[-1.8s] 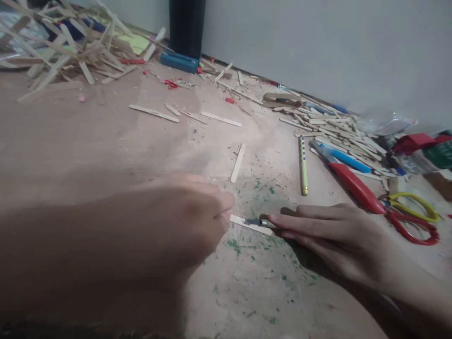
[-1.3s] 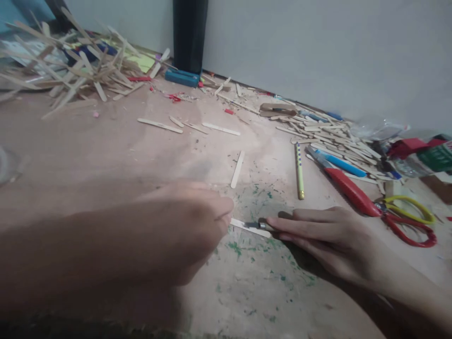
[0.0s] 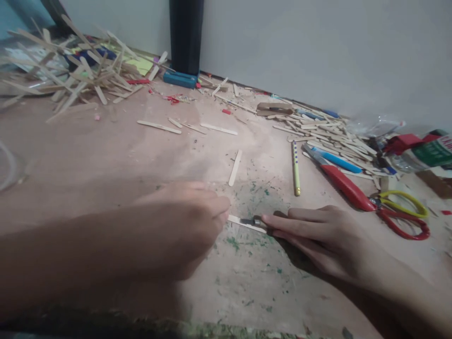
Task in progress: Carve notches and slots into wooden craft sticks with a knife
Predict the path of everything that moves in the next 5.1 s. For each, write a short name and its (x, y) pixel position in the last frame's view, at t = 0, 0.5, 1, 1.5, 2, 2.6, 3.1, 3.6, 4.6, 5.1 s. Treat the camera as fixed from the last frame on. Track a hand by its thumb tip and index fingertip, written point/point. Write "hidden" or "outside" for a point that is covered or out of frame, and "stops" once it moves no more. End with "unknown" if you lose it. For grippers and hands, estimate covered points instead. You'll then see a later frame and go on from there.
wooden-handled carving knife: (263, 223) (260, 222) (262, 222) (261, 222) (259, 223) (253, 221) (256, 223) stops
left hand: (197, 230)/(201, 243) (195, 230)/(203, 240) (199, 228)/(207, 236) (197, 232)/(195, 247) (195, 235)/(200, 243) (197, 233)/(200, 244) (215, 261)/(205, 270) (259, 308)/(261, 256) (257, 308)/(263, 257) (257, 289)/(263, 250)
right hand: (276, 225)/(246, 222) (273, 225)/(250, 224) (273, 229)/(248, 218) (276, 229)/(254, 221) (274, 230)/(251, 220) (270, 229)/(247, 220) (270, 224)/(248, 227) (277, 233)/(258, 232) (272, 231)/(242, 218) (268, 229)/(249, 236)

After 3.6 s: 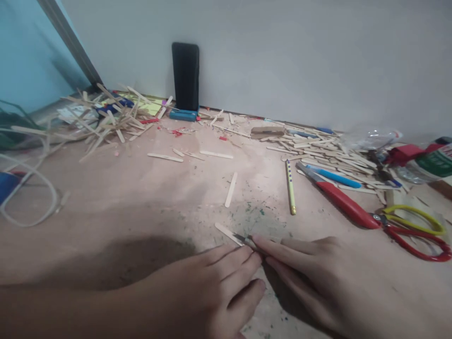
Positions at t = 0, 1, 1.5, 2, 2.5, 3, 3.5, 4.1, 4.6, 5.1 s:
wooden craft stick with a slot: (237, 240) (237, 240) (236, 242) (226, 241) stops
wooden-handled carving knife: (256, 247) (250, 245) (253, 246) (269, 244) (268, 241) (264, 245) stops
left hand: (259, 337)/(262, 280) (255, 335)/(262, 280) (254, 314)/(262, 273) (214, 277)/(219, 286) (187, 251)/(202, 265) (192, 237)/(211, 253) (190, 239)/(210, 261) (195, 238)/(206, 258) (194, 240)/(209, 257) (192, 240)/(208, 260)
right hand: (272, 255)/(256, 254) (268, 253)/(238, 240) (264, 251)/(248, 258) (276, 248)/(258, 246) (277, 237)/(254, 242) (279, 246)/(252, 246) (279, 247)/(258, 243) (280, 244)/(257, 239) (281, 247)/(257, 241) (283, 251)/(258, 242)

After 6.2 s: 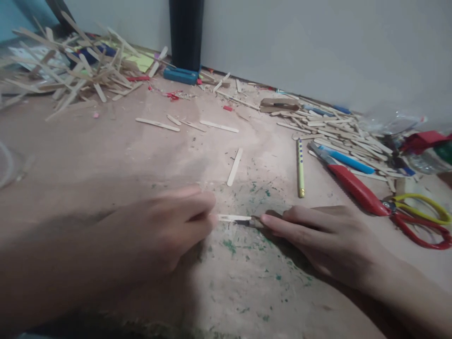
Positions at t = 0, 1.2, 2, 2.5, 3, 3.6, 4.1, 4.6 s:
wooden craft stick with a slot: (224, 218) (223, 218) (220, 218) (220, 215) (222, 215) (227, 225) (234, 225) (239, 236)
wooden-handled carving knife: (261, 225) (263, 220) (249, 222) (249, 221) (250, 224) (264, 214) (283, 208) (275, 238)
left hand: (182, 220)/(201, 240) (182, 217)/(199, 238) (184, 223)/(208, 234) (188, 210)/(199, 236) (185, 216)/(197, 239) (197, 256)/(204, 269) (224, 203)/(241, 217) (209, 211)/(209, 237)
right hand: (282, 229)/(257, 222) (275, 223)/(250, 215) (271, 224)/(241, 211) (268, 225)/(245, 223) (270, 231)/(241, 220) (278, 224)/(258, 218) (295, 216)/(289, 233) (294, 239)/(260, 236)

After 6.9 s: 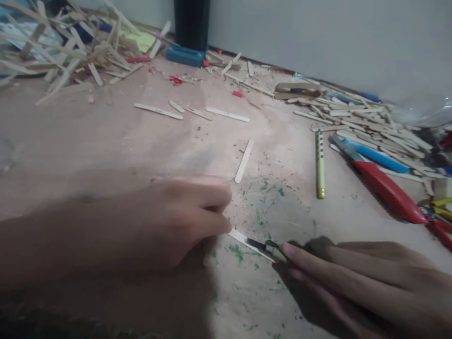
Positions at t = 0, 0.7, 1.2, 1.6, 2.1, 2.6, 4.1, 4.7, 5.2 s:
wooden craft stick with a slot: (245, 240) (245, 241) (247, 241) (248, 241) (248, 242) (248, 241) (240, 244) (232, 259) (231, 259)
wooden-handled carving knife: hidden hidden hidden (281, 249) (281, 249) (276, 246) (267, 244) (271, 251) (262, 253)
left hand: (207, 218)/(205, 244) (206, 213)/(215, 245) (205, 216)/(210, 247) (202, 213)/(211, 247) (204, 214)/(203, 244) (206, 212)/(200, 241) (210, 213)/(208, 244) (225, 221)/(220, 239) (214, 236)/(198, 251)

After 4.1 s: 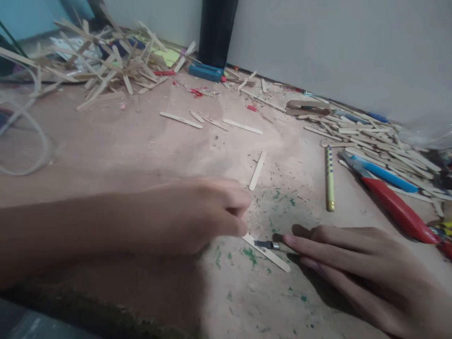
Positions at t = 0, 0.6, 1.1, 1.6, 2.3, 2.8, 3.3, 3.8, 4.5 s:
wooden craft stick with a slot: (258, 247) (252, 259) (247, 261) (252, 271) (248, 277) (244, 254) (245, 255) (245, 260) (243, 259)
wooden-handled carving knife: (286, 249) (287, 256) (282, 256) (283, 256) (286, 255) (286, 250) (292, 254) (286, 258) (287, 257)
left hand: (230, 215)/(227, 244) (248, 222)/(238, 241) (230, 238)/(215, 251) (256, 306)/(240, 250) (248, 325)/(244, 250) (247, 280)/(256, 242) (235, 282)/(270, 250) (226, 281)/(269, 253) (228, 263)/(270, 254)
right hand: (321, 258)/(273, 230) (305, 275)/(270, 246) (327, 266)/(266, 238) (312, 260)/(267, 234) (326, 263)/(277, 246) (314, 260)/(272, 236) (313, 258)/(274, 245) (308, 261)/(269, 251) (303, 256)/(270, 253)

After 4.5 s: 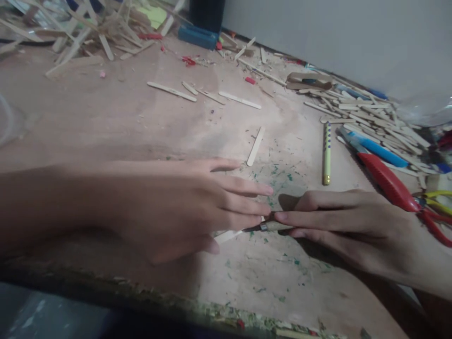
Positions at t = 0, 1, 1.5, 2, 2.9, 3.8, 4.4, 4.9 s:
wooden-handled carving knife: (278, 226) (265, 234) (263, 233) (266, 232) (287, 231) (276, 228) (276, 232) (280, 233)
left hand: (221, 235)/(261, 226) (219, 241)/(259, 227) (221, 241)/(256, 228) (212, 213)/(258, 228) (229, 252)/(256, 225) (232, 247)/(262, 220) (235, 253)/(263, 221) (231, 248)/(261, 221)
right hand: (293, 225)/(262, 222) (287, 231)/(255, 230) (285, 235)/(253, 231) (278, 234)/(259, 231) (291, 259)/(269, 226) (310, 234)/(262, 204) (302, 239)/(259, 227) (297, 242)/(257, 225)

